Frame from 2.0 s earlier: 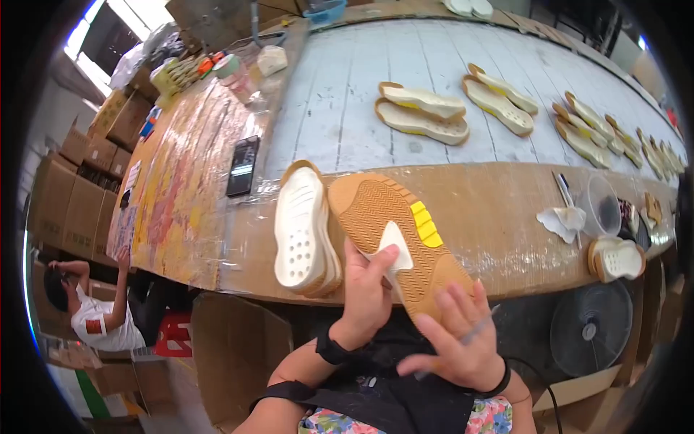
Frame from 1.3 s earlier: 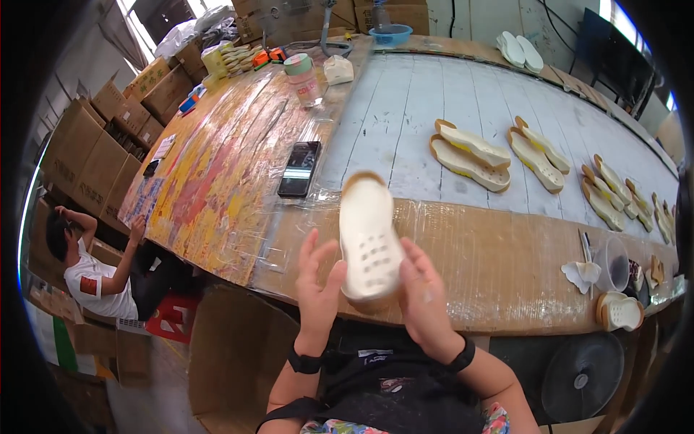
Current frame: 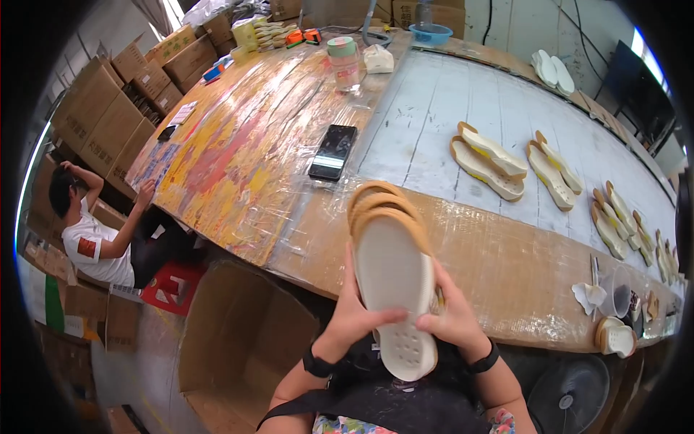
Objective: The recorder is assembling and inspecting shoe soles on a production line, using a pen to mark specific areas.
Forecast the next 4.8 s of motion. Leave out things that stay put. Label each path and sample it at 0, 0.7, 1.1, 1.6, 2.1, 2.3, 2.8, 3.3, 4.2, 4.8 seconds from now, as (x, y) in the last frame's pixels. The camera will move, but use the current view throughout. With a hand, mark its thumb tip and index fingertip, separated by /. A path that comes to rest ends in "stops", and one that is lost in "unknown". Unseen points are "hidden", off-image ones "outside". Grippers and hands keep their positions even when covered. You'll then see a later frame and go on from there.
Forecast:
white and tan shoe sole: (395, 288) (464, 307) (423, 303) (252, 354) hidden hidden hidden hidden hidden hidden
stack of shoe soles: (388, 266) (415, 291) (359, 301) (235, 354) hidden hidden hidden hidden hidden hidden
pair of shoe soles: (489, 162) (489, 162) (489, 162) (489, 162) (468, 170) (468, 173) (447, 179) (448, 255) (499, 279) (523, 291)
grey pen: (439, 295) hidden hidden hidden hidden hidden hidden hidden (508, 320) (524, 349)
left hand: (401, 311)/(377, 250) (371, 271)/(395, 246) (318, 285)/(342, 261) (232, 389)/(239, 388) (262, 325)/(271, 328) (269, 314)/(266, 311) (390, 258)/(371, 226) (453, 276)/(435, 244) (483, 303)/(481, 277) (490, 314)/(492, 305)
right hand: (422, 313)/(429, 256) (485, 274)/(450, 262) (447, 264)/(397, 264) (311, 320)/(305, 313) (501, 171)/(499, 178) (504, 183)/(504, 180) (477, 207)/(464, 199) (478, 295)/(454, 289) (499, 311)/(485, 287) (511, 332)/(511, 300)

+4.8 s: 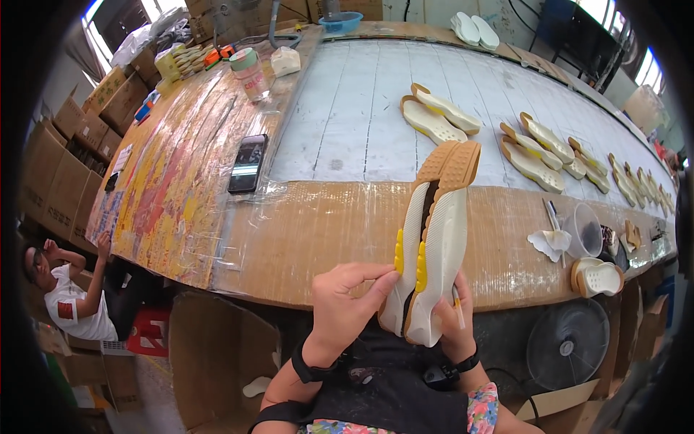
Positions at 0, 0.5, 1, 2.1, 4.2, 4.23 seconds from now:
white and tan shoe sole: (446, 107) (446, 107) (446, 107) (446, 107) (404, 101) (398, 103)
left hand: (391, 276)/(391, 267) (396, 277)/(398, 268) (402, 274)/(403, 268) (420, 287)/(413, 266) (335, 273)/(329, 256) (335, 273)/(329, 256)

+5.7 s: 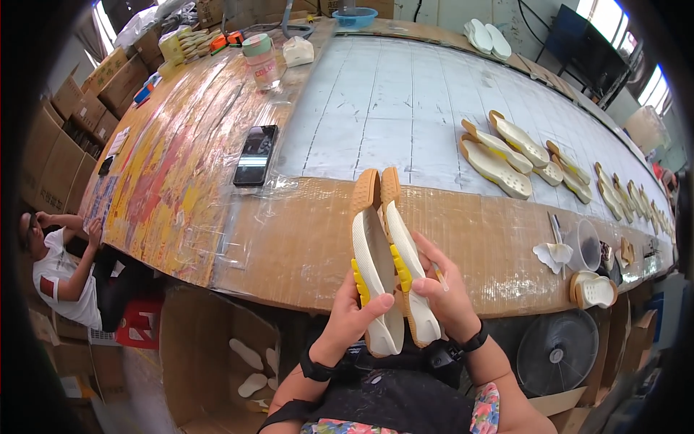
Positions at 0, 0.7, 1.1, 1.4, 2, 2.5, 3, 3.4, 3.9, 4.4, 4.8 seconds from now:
white and tan shoe sole: (408, 260) (413, 277) (425, 276) (453, 268) (441, 271) (398, 293) (359, 246) (370, 247) stops
white and tan shoe sole: (374, 264) (381, 273) (369, 273) (323, 259) (195, 388) hidden hidden hidden hidden hidden hidden
white cloth: (553, 255) (553, 255) (553, 255) (553, 255) (553, 255) (553, 255) (554, 253) (528, 261) (498, 294) (490, 296) (491, 319)
grey pen: (440, 277) hidden hidden hidden hidden (496, 316) (558, 252) (558, 272) (531, 309) (519, 320) (522, 321)
left hand: (391, 298)/(380, 261) (372, 278)/(376, 248) (386, 284)/(388, 254) (308, 274)/(348, 244) (217, 312)/(249, 262) (401, 287)/(435, 286) (382, 257)/(359, 224) (507, 305)/(505, 258) (489, 290)/(479, 264) (487, 315)/(490, 294) (487, 317)/(492, 297)
right hand: (412, 286)/(416, 235) (428, 284)/(404, 257) (447, 269)/(414, 264) (482, 264)/(449, 252) (464, 278)/(445, 251) (488, 295)/(487, 283) (559, 242)/(560, 238) (550, 254)/(551, 249) (503, 298)/(519, 281) (499, 306)/(504, 300) (500, 314)/(507, 297)

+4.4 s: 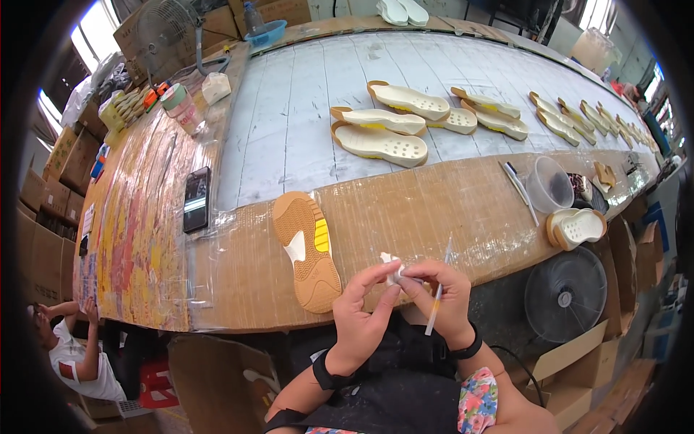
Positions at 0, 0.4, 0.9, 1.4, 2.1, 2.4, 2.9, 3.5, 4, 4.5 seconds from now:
white and tan shoe sole: (307, 252) (307, 252) (307, 252) (307, 252) (305, 262) (303, 267) (338, 260) (366, 345) (376, 344) (390, 342)
white cloth: (393, 270) (404, 294) (428, 310) (479, 275) (556, 187) (556, 191) (579, 189) (474, 351) (471, 366) (488, 357)
grey pen: (439, 289) (447, 288) (469, 285) (502, 288) (556, 192) (558, 194) (552, 223) (516, 320) (514, 328) (525, 308)
left hand: (395, 290)/(387, 269) (399, 292)/(394, 270) (425, 290)/(426, 275) (472, 290)/(472, 262) (314, 269)/(294, 247) (322, 276)/(295, 252) (384, 269)/(362, 242) (402, 350)/(412, 319) (407, 343)/(428, 323) (430, 338)/(438, 320)
right hand: (407, 279)/(410, 270) (414, 286)/(419, 266) (439, 284)/(442, 273) (498, 257)/(497, 255) (562, 188)/(558, 187) (563, 190)/(559, 189) (579, 183)/(578, 174) (476, 338)/(485, 325) (471, 354)/(479, 340) (478, 335)/(491, 323)

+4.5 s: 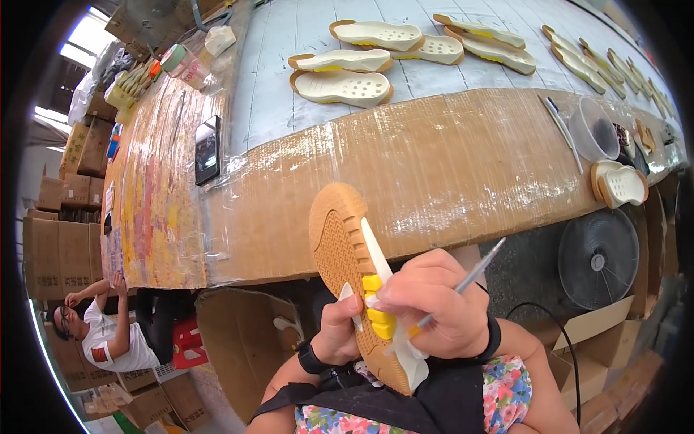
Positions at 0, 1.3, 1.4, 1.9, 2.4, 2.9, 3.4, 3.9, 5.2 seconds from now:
white and tan shoe sole: (360, 289) (364, 288) (375, 287) (379, 285) (338, 325) (317, 326) (341, 314) (366, 280) (413, 283)
white cloth: (399, 336) (417, 343) (426, 347) (432, 339) (458, 325) (416, 318) (417, 306) (425, 308) (457, 275)
grey pen: (458, 289) (476, 300) (483, 308) (486, 295) (487, 279) (469, 295) (469, 289) (477, 295) (510, 270)
left hand: (350, 297)/(381, 275) (363, 293)/(394, 277) (365, 295)/(400, 280) (371, 286)/(401, 268) (352, 368)/(368, 343) (377, 353)/(389, 312) (384, 351)/(400, 311) (369, 302)/(404, 273) (421, 279)/(436, 267)
right hand: (393, 307)/(390, 300) (422, 327)/(418, 318) (427, 334)/(424, 327) (437, 327)/(432, 318) (448, 295)/(448, 281) (429, 323)/(432, 310) (421, 312)/(427, 303) (443, 317)/(440, 305) (467, 284)/(471, 269)

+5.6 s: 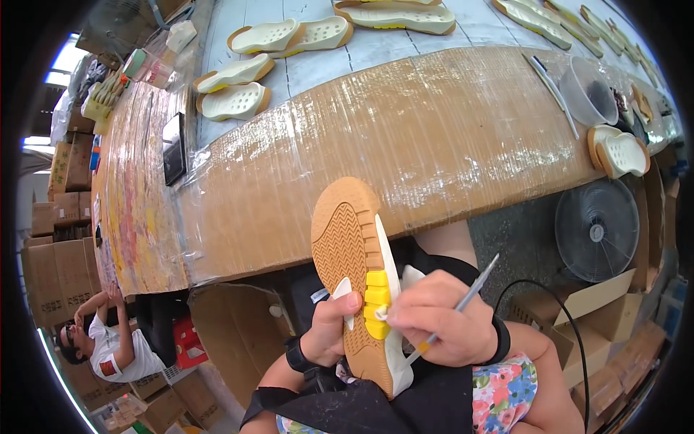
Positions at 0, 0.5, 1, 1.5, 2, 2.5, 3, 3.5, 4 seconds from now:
white and tan shoe sole: (360, 284) (358, 284) (358, 281) (358, 284) (355, 282) (352, 282) (353, 277) (337, 266) (246, 349)
white cloth: (385, 311) (387, 292) (385, 313) (382, 335) (402, 298) (414, 343) (380, 310) (544, 106) (549, 96)
grey pen: (454, 308) (459, 290) (457, 304) (447, 326) (445, 322) (454, 292) (453, 302) (466, 170) (455, 54)
left hand: (354, 295)/(382, 271) (354, 296)/(384, 275) (354, 293)/(382, 269) (351, 296)/(382, 272) (352, 292)/(375, 263) (330, 289)/(379, 266) (349, 285)/(375, 265) (343, 296)/(357, 253) (240, 346)/(234, 341)
right hand: (402, 314)/(396, 306) (403, 299)/(401, 290) (398, 316)/(399, 308) (399, 343)/(396, 336) (399, 333)/(395, 333) (403, 314)/(407, 299) (396, 320)/(396, 309) (569, 87)/(566, 79) (414, 9)/(406, 6)

